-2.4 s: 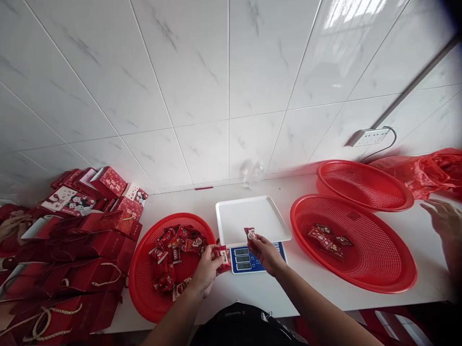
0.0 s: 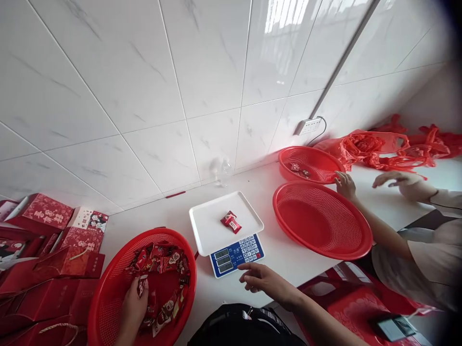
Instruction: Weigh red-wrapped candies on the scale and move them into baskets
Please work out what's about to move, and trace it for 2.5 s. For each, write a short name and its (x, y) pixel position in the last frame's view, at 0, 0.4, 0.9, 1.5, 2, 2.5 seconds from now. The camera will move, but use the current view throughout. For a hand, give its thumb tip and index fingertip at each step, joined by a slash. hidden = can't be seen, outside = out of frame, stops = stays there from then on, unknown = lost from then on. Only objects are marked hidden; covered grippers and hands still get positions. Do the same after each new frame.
handful of red-wrapped candies: (142, 283) (151, 274) (147, 270) (148, 276) (191, 266) (191, 268)
red candy packet with gold print: hidden hidden hidden hidden (213, 279) (220, 230)
left hand: (145, 284)/(143, 277) (153, 274)/(149, 270) (141, 275)/(139, 271) (133, 275)/(131, 273) (186, 263)/(182, 259) (185, 269)/(181, 262)
right hand: (242, 276)/(236, 270) (234, 272)/(228, 265) (232, 272)/(226, 266) (229, 276)/(224, 271) (212, 273)/(211, 272) (229, 241)/(226, 225)

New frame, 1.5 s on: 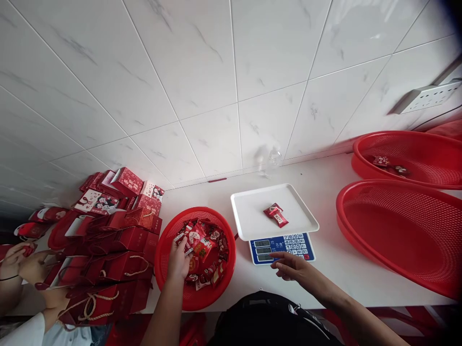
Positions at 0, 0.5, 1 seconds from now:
handful of red-wrapped candies: (196, 241) (234, 243) (234, 245)
red candy packet with gold print: hidden (255, 260) (263, 217)
left hand: (186, 237)/(184, 235) (230, 239)/(226, 235) (229, 244)/(225, 237)
right hand: (276, 262)/(267, 257) (256, 254)/(254, 253) (274, 230)/(271, 215)

